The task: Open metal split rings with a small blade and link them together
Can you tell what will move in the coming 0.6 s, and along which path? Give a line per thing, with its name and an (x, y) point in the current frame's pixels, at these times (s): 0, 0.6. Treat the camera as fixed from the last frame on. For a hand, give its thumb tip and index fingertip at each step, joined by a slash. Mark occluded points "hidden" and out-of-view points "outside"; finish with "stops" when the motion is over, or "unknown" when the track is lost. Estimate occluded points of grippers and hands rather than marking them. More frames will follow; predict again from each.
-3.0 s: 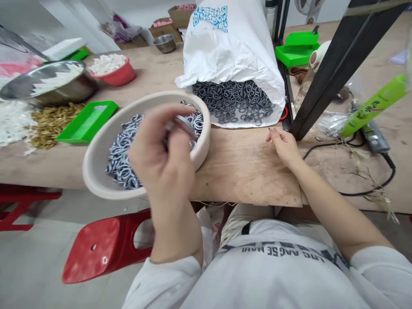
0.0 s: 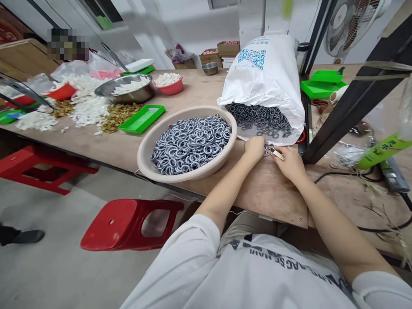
left hand: (264, 142)/(264, 143) (270, 150)/(269, 153)

